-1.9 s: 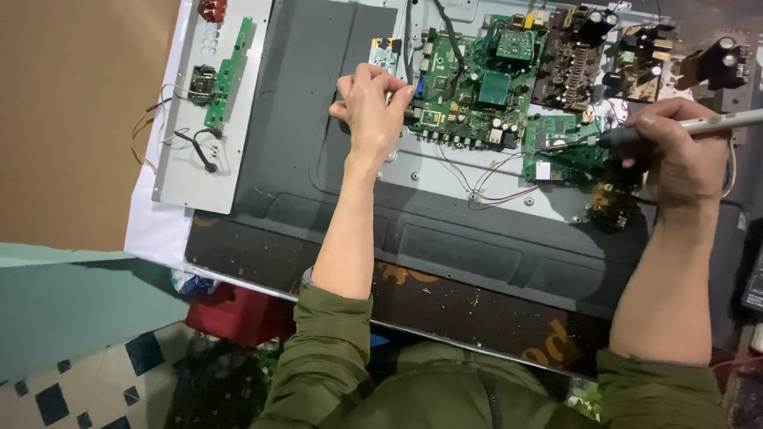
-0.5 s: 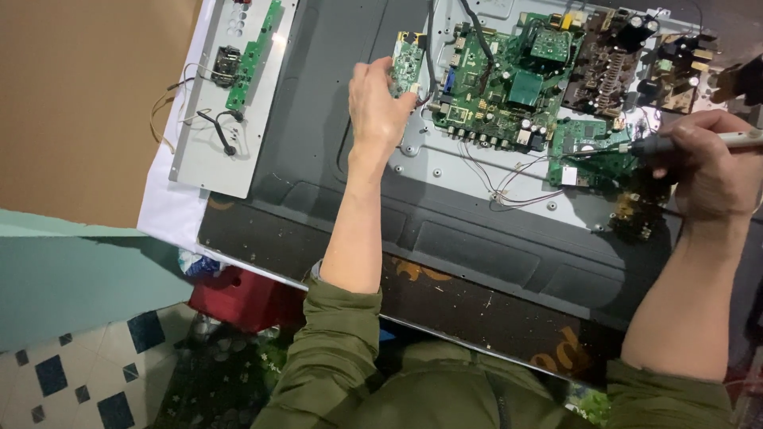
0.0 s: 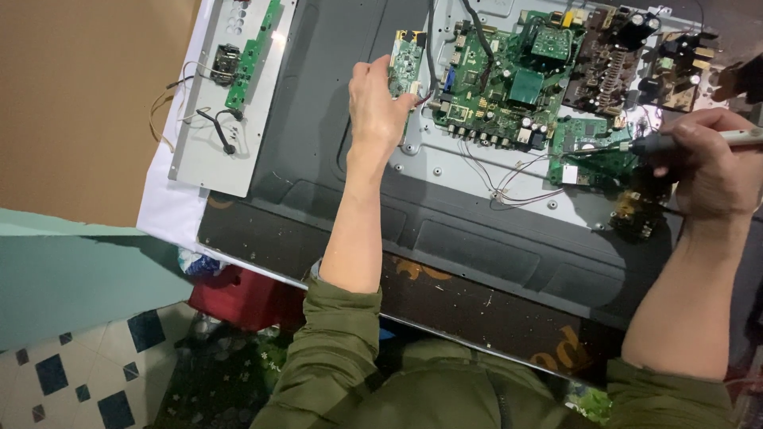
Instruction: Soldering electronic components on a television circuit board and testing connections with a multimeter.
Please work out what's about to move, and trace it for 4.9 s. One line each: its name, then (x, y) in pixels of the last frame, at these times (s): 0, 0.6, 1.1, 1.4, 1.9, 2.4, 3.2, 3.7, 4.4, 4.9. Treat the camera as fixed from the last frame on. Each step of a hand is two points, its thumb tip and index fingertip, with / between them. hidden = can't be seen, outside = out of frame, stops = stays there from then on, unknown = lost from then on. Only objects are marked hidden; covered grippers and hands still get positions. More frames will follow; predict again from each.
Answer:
left hand: (409, 95)/(384, 60) (490, 89)/(482, 72) (482, 82)/(483, 69) (484, 89)/(480, 70) (481, 84)/(476, 85) (562, 146)/(558, 143) (557, 154)/(554, 151) stops

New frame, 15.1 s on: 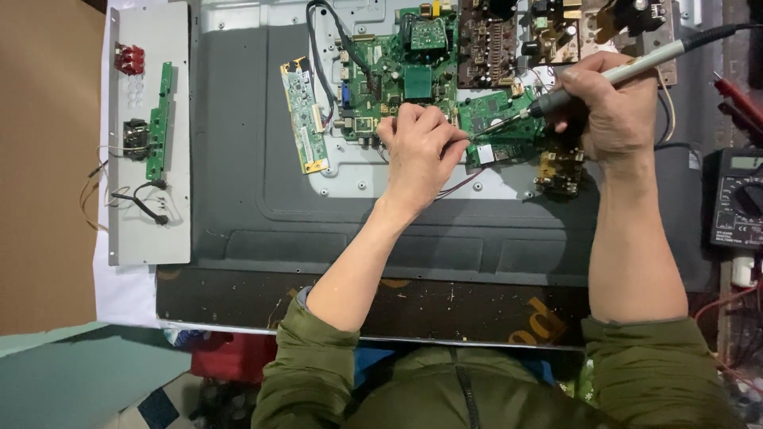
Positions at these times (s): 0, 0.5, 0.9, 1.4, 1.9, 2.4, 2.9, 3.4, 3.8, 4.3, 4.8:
white soldering iron: (600, 81) (662, 67) (720, 103) (710, 129) (686, 122) (666, 121) (669, 124) (691, 136) (684, 139) (668, 137) (668, 135)
small square green circuit board: (498, 127) (500, 126) (501, 127) (509, 125) (503, 116) (506, 110) (508, 113) (505, 115) (506, 118) stops
thin red and black wires: (454, 188) (459, 184) (459, 184) (459, 184) (459, 184) (459, 184) (459, 184) (459, 184) (459, 184) (477, 178) (490, 174)
left hand: (466, 139)/(460, 140) (480, 140)/(465, 130) (485, 164)/(485, 151) (533, 169)/(514, 139) (544, 159)/(530, 140) (535, 145)/(538, 137) (522, 153)/(525, 153) (502, 168)/(514, 139) (487, 159)/(509, 145) (494, 145)/(507, 137) (481, 191)/(451, 183)
right hand: (564, 73)/(567, 87) (645, 45)/(645, 60) (711, 80)/(711, 88) (711, 104)/(693, 109) (678, 99)/(656, 103) (650, 104)/(635, 103) (653, 101)/(638, 103) (697, 115)/(653, 120) (691, 113)/(637, 137) (656, 113)/(630, 130) (663, 110)/(627, 135)

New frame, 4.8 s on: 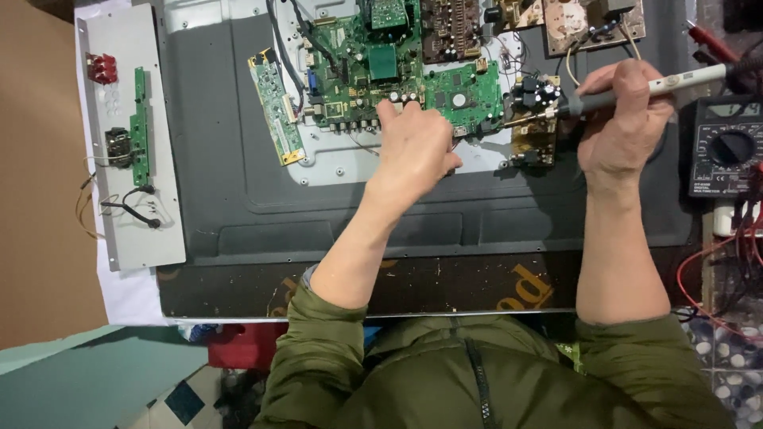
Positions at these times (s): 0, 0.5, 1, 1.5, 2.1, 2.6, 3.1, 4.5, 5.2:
white soldering iron: (634, 92) (629, 92) (633, 90) (629, 93) (639, 92) (630, 95) (602, 98) (620, 80) (463, 94)
small square green circuit board: (461, 98) (461, 98) (461, 98) (470, 91) (472, 92) (469, 91) (463, 94) (438, 89) (438, 89)
thin red and black wires: (453, 149) (460, 147) (444, 162) (446, 160) (445, 160) (443, 160) (427, 166) stops
left hand: (460, 166)/(426, 161) (434, 154)/(437, 165) (472, 135)/(445, 143) (464, 134)/(462, 120) (466, 137)/(464, 119) (465, 131)/(465, 119) (458, 129)/(445, 91) (364, 111)/(365, 104) (351, 118)/(349, 111)
right hand: (626, 67)/(596, 95) (620, 66)/(591, 93) (626, 67)/(595, 93) (623, 67)/(595, 89) (637, 62)/(607, 89) (618, 72)/(588, 96) (585, 72)/(570, 86) (596, 64)/(598, 61) (440, 81)/(444, 84)

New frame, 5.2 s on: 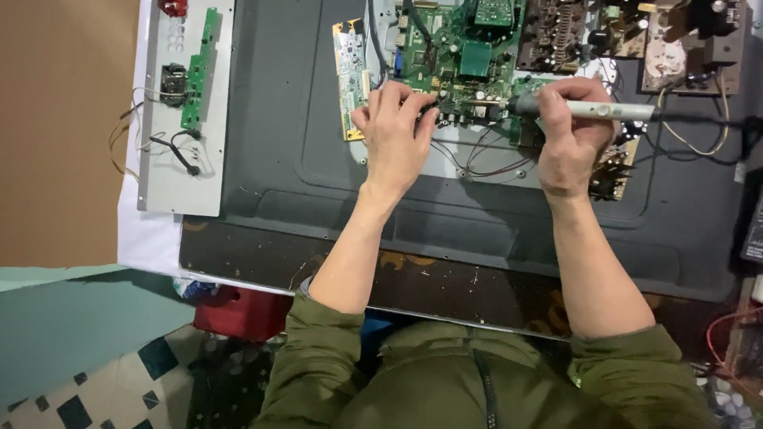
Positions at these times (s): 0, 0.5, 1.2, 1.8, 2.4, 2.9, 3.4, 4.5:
white soldering iron: (568, 108) (551, 122) (547, 131) (545, 136) (550, 138) (532, 147) (523, 151) (545, 131)
right hand: (548, 90)/(548, 94) (533, 100)/(534, 106) (531, 106)/(529, 113) (526, 114)/(526, 118) (528, 113)/(530, 118) (512, 121)/(515, 125) (505, 129)/(510, 131) (505, 113)/(526, 112)

